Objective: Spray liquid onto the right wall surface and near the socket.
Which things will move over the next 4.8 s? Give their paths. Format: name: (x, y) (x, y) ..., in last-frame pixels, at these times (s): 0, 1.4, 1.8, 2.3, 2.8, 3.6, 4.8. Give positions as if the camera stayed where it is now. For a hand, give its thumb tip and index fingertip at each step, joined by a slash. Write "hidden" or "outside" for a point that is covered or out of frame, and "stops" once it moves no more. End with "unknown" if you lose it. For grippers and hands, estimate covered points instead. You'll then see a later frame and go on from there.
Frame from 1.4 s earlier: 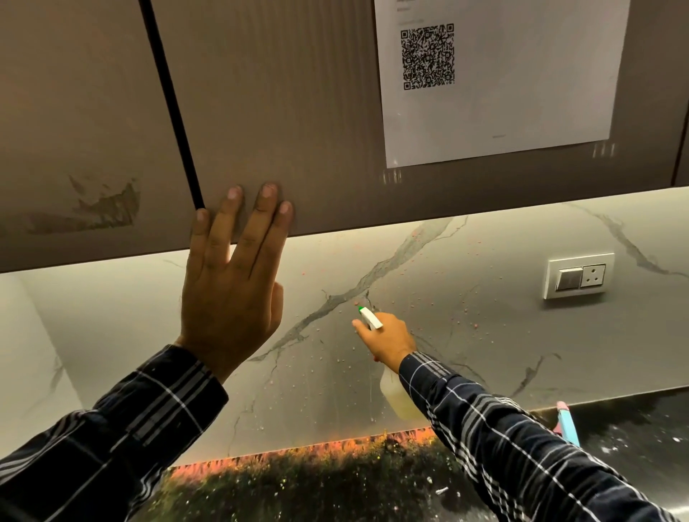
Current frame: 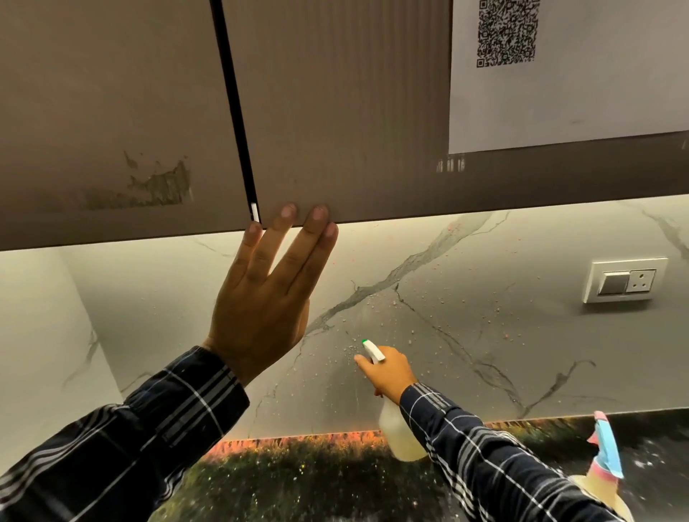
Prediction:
translucent spray bottle with white head and green nozzle: (395, 417) (486, 408) (481, 386) (473, 368) (472, 334) (479, 307) (487, 313)
left hand: (300, 268)/(322, 217) (401, 252)/(434, 200) (403, 252)/(435, 199) (404, 253)/(439, 200) (403, 255)/(437, 200) (404, 258)/(436, 200) (449, 301)/(452, 256)
right hand: (364, 355)/(373, 371) (495, 351)/(492, 356) (482, 324)/(480, 337) (463, 303)/(464, 319) (470, 270)/(473, 290) (459, 239)/(463, 260) (479, 236)/(472, 256)

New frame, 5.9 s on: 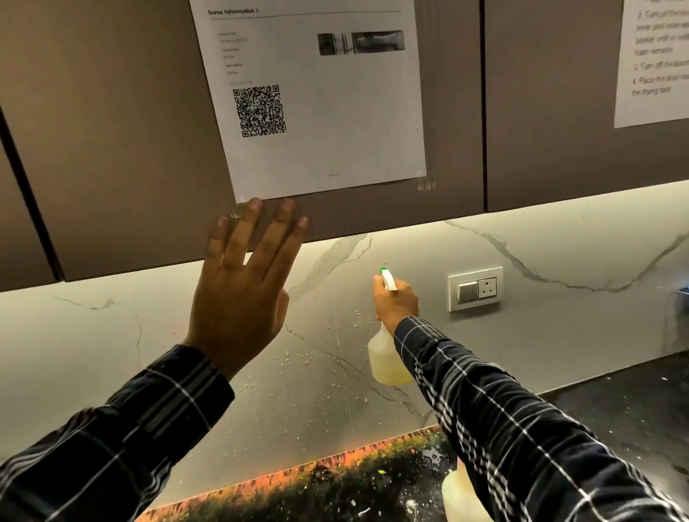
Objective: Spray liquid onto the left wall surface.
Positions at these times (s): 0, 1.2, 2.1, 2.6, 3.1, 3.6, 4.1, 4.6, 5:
translucent spray bottle with white head and green nozzle: (388, 342) (392, 343) (389, 343) (380, 370) (374, 368) (353, 361) (352, 358) (367, 387) (363, 387)
right hand: (378, 275)/(376, 297) (382, 282)/(382, 300) (373, 281)/(376, 303) (354, 311)/(359, 331) (351, 308)/(355, 330) (325, 303)/(332, 325) (320, 303)/(330, 324) (337, 332)/(343, 351) (333, 331)/(340, 349)

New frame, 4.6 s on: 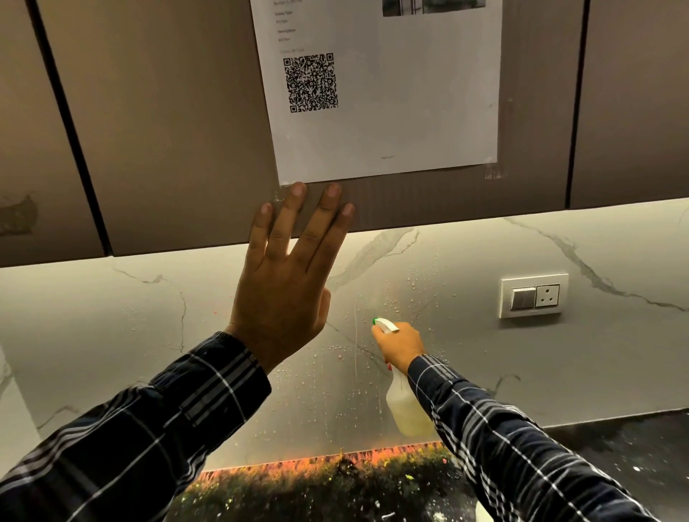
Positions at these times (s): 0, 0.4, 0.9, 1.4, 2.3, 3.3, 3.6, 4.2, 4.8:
translucent spray bottle with white head and green nozzle: (402, 390) (397, 389) (395, 401) (395, 419) (383, 418) (404, 358) (411, 349) (418, 313) (386, 317)
left hand: (321, 265)/(337, 198) (317, 263)/(335, 198) (320, 267)/(335, 202) (321, 274)/(336, 210) (320, 276)/(336, 210) (317, 278)/(337, 211) (318, 277)/(337, 211) (318, 277)/(335, 211) (311, 276)/(335, 216)
right hand: (374, 328)/(379, 348) (370, 326)/(375, 346) (356, 345)/(368, 364) (347, 368)/(361, 384) (345, 364)/(360, 380) (390, 293)/(394, 315) (401, 281)/(402, 303) (420, 243)/(414, 263) (365, 246)/(363, 267)

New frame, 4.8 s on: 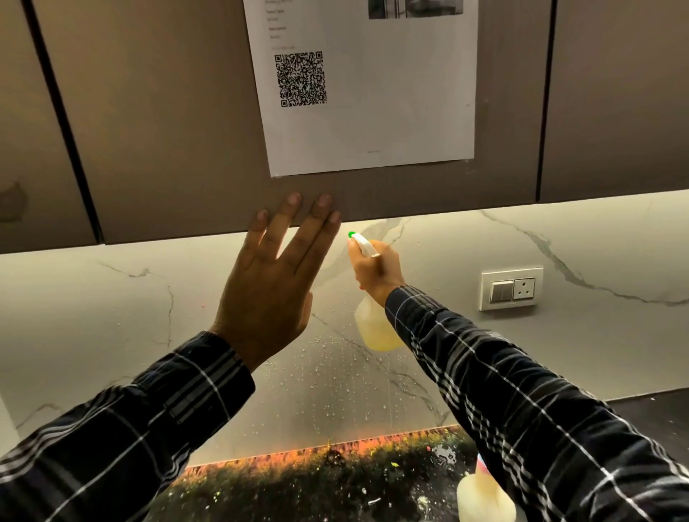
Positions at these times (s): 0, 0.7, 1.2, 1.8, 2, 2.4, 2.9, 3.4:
translucent spray bottle with white head and green nozzle: (372, 308) (341, 350) (260, 396) (95, 467) (34, 489) outside (2, 467) (7, 487)
left hand: (301, 266)/(325, 208) (222, 259)/(245, 202) (104, 233)/(85, 178) outside outside outside outside outside
right hand: (352, 239)/(351, 260) (331, 283)/(333, 304) (237, 351)/(254, 338) (64, 427)/(98, 391) (0, 447)/(47, 406) outside/(6, 411) outside/(17, 412) (9, 460)/(31, 430)

